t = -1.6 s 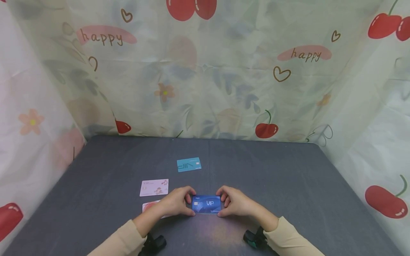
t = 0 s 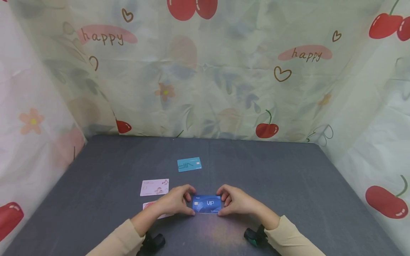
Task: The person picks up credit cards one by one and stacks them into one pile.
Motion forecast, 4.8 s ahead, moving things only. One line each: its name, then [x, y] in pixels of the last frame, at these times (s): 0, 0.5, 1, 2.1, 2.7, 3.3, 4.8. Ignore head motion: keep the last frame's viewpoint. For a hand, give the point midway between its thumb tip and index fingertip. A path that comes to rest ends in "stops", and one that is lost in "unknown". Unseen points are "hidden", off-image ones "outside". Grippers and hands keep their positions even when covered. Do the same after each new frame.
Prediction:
left hand: [196, 200] [194, 196] [188, 187] [179, 166] stops
right hand: [217, 201] [217, 196] [213, 184] [202, 163] stops

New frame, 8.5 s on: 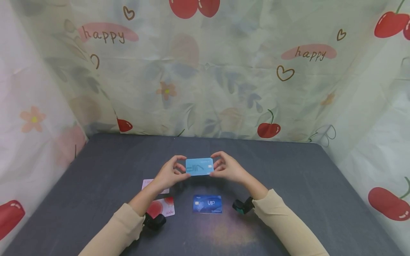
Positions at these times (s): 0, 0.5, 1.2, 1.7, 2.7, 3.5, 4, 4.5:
light blue VIP card: [199, 167] [202, 168] [203, 172] [204, 174] [206, 182] [207, 187] [208, 190] [208, 194]
left hand: [189, 165] [190, 166] [192, 170] [193, 173] [195, 180] [195, 184] [196, 188] [197, 191]
right hand: [211, 165] [213, 166] [214, 169] [215, 172] [217, 180] [217, 185] [218, 189] [218, 192]

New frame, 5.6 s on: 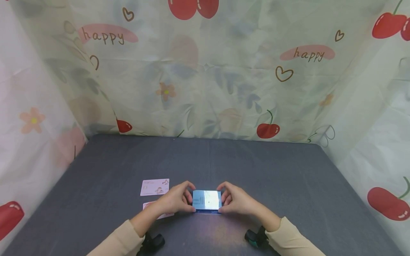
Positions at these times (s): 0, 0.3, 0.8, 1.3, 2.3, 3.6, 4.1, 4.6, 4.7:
left hand: [196, 197] [196, 198] [196, 199] [196, 200] [197, 201] [196, 200] [190, 196] [175, 194] [172, 195]
right hand: [218, 198] [217, 199] [218, 200] [218, 201] [218, 202] [217, 202] [217, 197] [205, 195] [203, 195]

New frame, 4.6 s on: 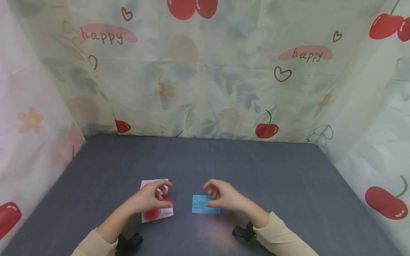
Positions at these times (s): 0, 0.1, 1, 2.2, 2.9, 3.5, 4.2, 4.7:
pink card with red circles: [157, 211] [157, 211] [157, 211] [160, 207] [161, 209] [164, 206] [170, 198] [173, 199]
left hand: [174, 194] [171, 195] [145, 209] [147, 210] [148, 210] [149, 206] [155, 198] [158, 195]
right hand: [204, 195] [202, 195] [171, 206] [169, 206] [170, 205] [172, 201] [178, 194] [181, 192]

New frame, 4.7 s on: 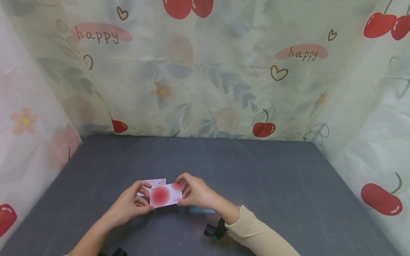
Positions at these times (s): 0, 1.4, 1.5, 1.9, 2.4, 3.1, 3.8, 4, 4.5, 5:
pink card with red circles: [166, 195] [182, 188] [183, 188] [186, 187] [190, 188] [195, 189] [198, 191] [198, 192] [200, 194] [202, 195]
left hand: [155, 195] [171, 186] [172, 186] [175, 186] [179, 186] [183, 188] [186, 190] [187, 190] [189, 191] [191, 193]
right hand: [178, 191] [193, 185] [194, 185] [197, 185] [201, 186] [205, 187] [208, 189] [208, 189] [209, 190] [211, 192]

